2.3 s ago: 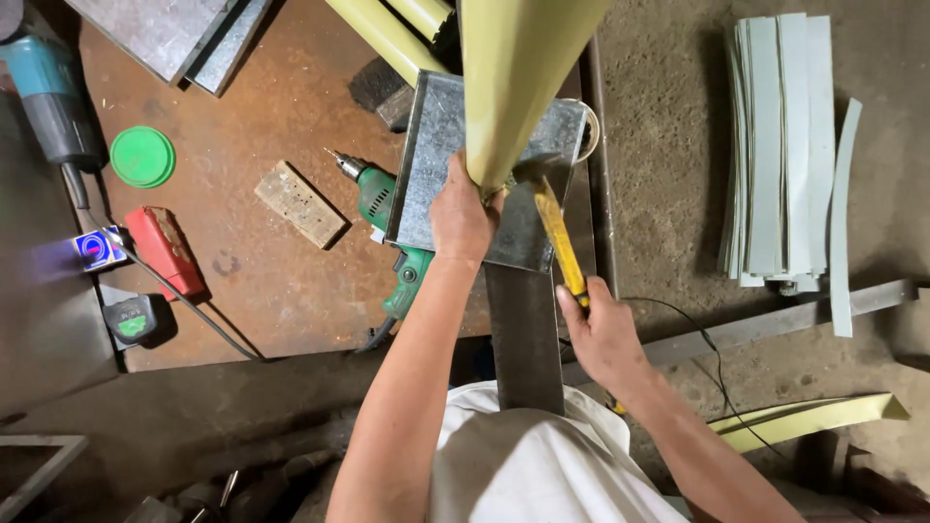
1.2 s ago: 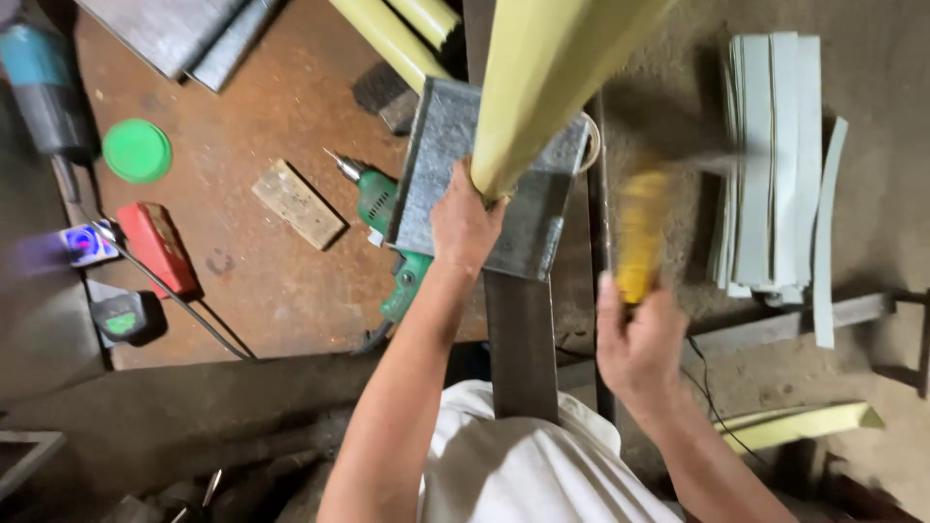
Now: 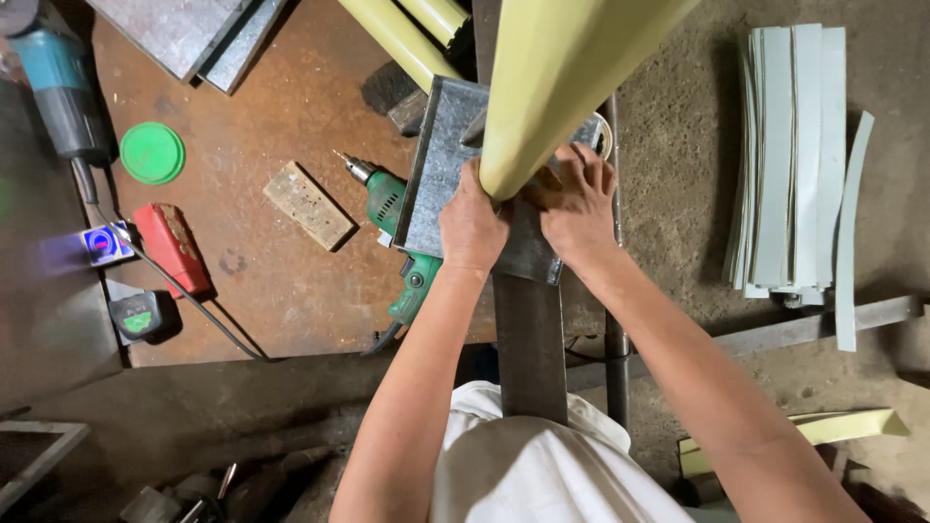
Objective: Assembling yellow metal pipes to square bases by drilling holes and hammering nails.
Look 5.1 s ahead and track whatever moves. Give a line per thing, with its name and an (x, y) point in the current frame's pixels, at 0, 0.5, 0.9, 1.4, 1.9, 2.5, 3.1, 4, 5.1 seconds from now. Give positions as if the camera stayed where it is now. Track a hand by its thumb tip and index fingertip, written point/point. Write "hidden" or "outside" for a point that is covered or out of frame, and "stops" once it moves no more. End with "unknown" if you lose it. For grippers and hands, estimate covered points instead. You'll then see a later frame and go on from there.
yellow-handled hammer: (546, 179) (546, 179) (546, 179) (546, 179) (546, 179) (583, 271) (608, 298) (596, 294) (596, 294)
yellow pipe with square metal base: (517, 142) (517, 144) (515, 145) (518, 145) (516, 144) (513, 145) (492, 133) (471, 138) (502, 148)
left hand: (504, 201)/(481, 158) (508, 200)/(480, 159) (505, 200)/(480, 158) (507, 201)/(481, 159) (508, 202)/(479, 159) (512, 198)/(480, 159) (514, 198)/(477, 165) (520, 195)/(482, 177) (505, 199)/(472, 166)
right hand: (531, 198)/(522, 182) (541, 213)/(529, 190) (529, 192)/(521, 182) (533, 198)/(524, 188) (550, 198)/(561, 173) (579, 268)/(578, 285) (603, 298)/(618, 297) (601, 140)/(602, 132) (525, 193)/(522, 183)

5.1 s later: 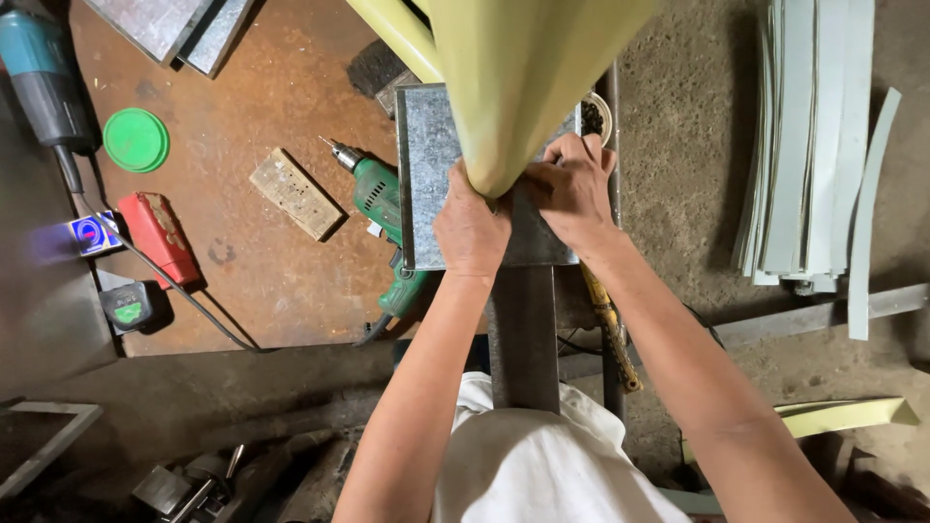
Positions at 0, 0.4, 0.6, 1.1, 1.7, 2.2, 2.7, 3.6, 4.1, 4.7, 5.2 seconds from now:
yellow-handled hammer: (597, 291) (597, 291) (597, 291) (597, 291) (628, 290) (608, 281) (622, 285) stops
yellow pipe with square metal base: (497, 139) (495, 140) (496, 142) (497, 141) (494, 142) (499, 133) (453, 122) (477, 131) (469, 137) stops
left hand: (501, 194)/(465, 159) (503, 195)/(465, 160) (502, 195)/(465, 160) (505, 195)/(466, 161) (514, 191)/(470, 163) (517, 190)/(470, 163) (514, 194)/(488, 176) (515, 190)/(475, 170) (513, 191)/(472, 170) (517, 189)/(480, 176) (518, 190)/(484, 180)
right hand: (522, 187)/(519, 177) (522, 185)/(525, 174) (521, 186)/(525, 175) (525, 189)/(532, 176) (616, 276)/(632, 269) (607, 282)/(623, 267) (528, 186)/(526, 171) (536, 200)/(541, 197) (596, 185)/(596, 177) (604, 229)/(604, 222) (619, 169)/(614, 176)

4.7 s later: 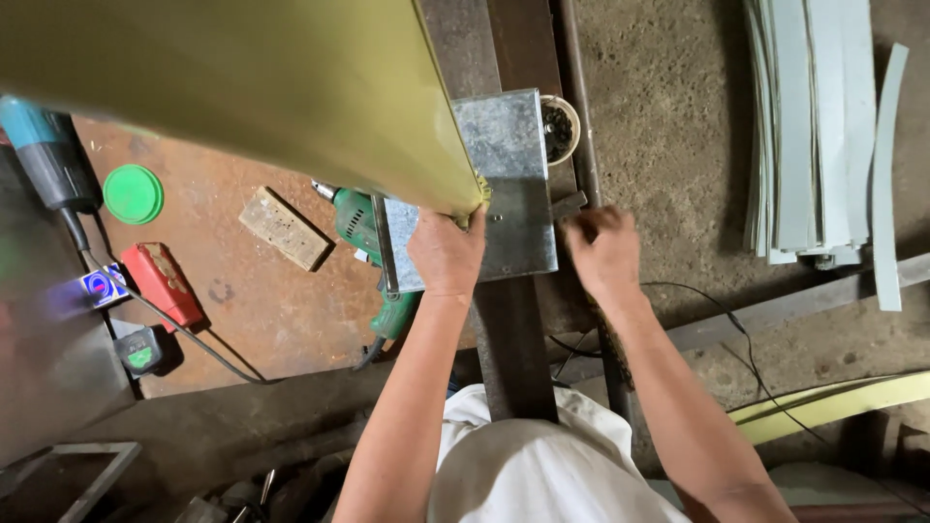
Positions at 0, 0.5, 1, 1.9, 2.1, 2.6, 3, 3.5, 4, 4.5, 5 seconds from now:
yellow pipe with square metal base: (421, 160) (424, 164) (419, 165) (434, 161) (437, 162) (446, 163) (447, 162) stops
right hand: (576, 235)/(577, 228) (582, 176)/(579, 183) (575, 134)/(566, 134) (485, 179)/(485, 186) (481, 185)/(481, 189) (473, 194)/(465, 191) (474, 198)/(468, 196) (512, 228)/(513, 216) (499, 227)/(502, 219) (501, 219)/(502, 203) (495, 211)/(498, 196)

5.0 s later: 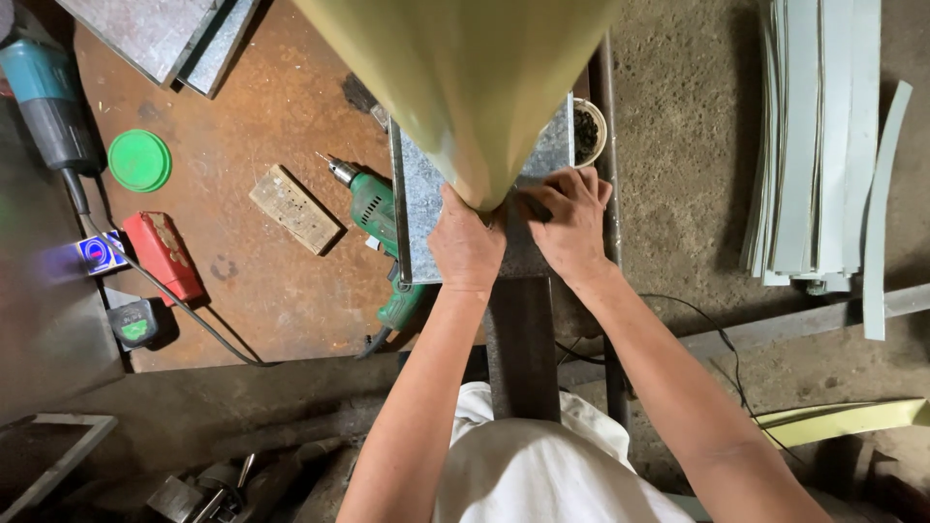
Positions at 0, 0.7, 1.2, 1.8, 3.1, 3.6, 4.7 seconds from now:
yellow-handled hammer: hidden hidden (602, 295) (582, 287) (587, 288) (606, 293) (604, 305)
right hand: (520, 208)/(525, 193) (515, 199)/(518, 189) (590, 294)/(621, 269) (580, 278)/(572, 299) (569, 268)/(578, 284) (606, 295)/(625, 280) (610, 167)/(611, 163)

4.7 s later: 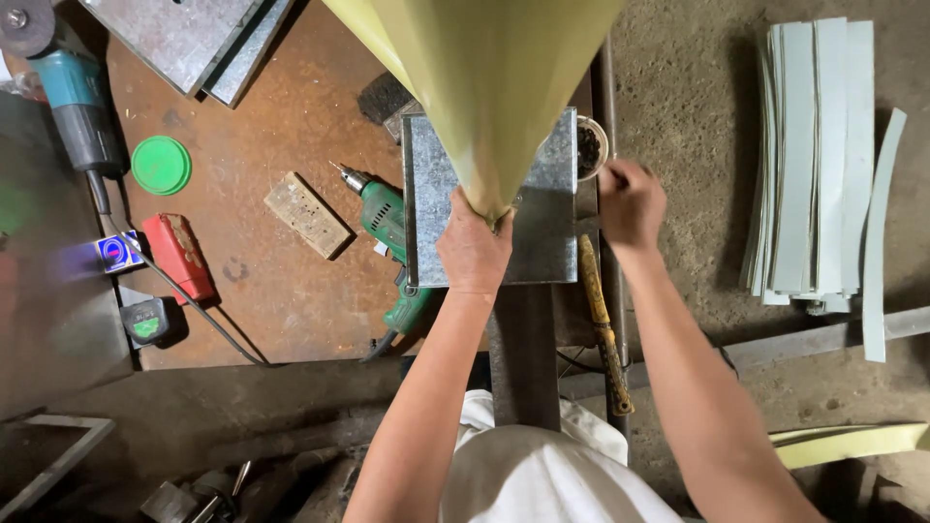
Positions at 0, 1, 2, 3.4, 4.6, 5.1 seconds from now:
yellow-handled hammer: (599, 308) (584, 274) (615, 254) (584, 305) (588, 301) (615, 275)
right hand: (605, 175)/(605, 172) (580, 280)/(584, 293) (602, 267)/(615, 296) (574, 161)/(568, 167) (599, 309)/(603, 292) (610, 272)/(607, 292)

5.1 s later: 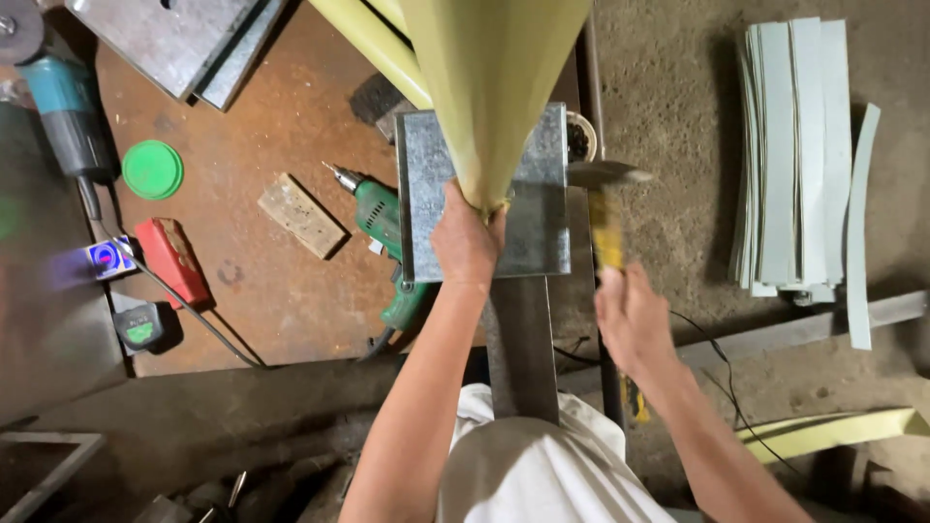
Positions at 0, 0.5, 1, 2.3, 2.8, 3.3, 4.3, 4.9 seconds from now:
yellow-handled hammer: (615, 273) (577, 278) (576, 262) (603, 275) (591, 310) stops
yellow pipe with square metal base: (487, 154) (497, 154) (491, 150) (431, 158) (397, 199) (300, 167) (246, 157) (221, 164)
left hand: (504, 204)/(464, 180) (501, 207)/(463, 178) (500, 208)/(461, 180) (481, 202)/(463, 178) (446, 250)/(431, 224) (341, 234)/(317, 195) (259, 242)/(255, 228) (285, 226)/(251, 186)
right hand: (610, 271)/(608, 290) (565, 278)/(588, 284) (561, 263)/(586, 272) (608, 282)/(622, 272) (513, 230)/(502, 226) (363, 239)/(386, 179) (169, 225)/(150, 176) (222, 233)/(213, 186)

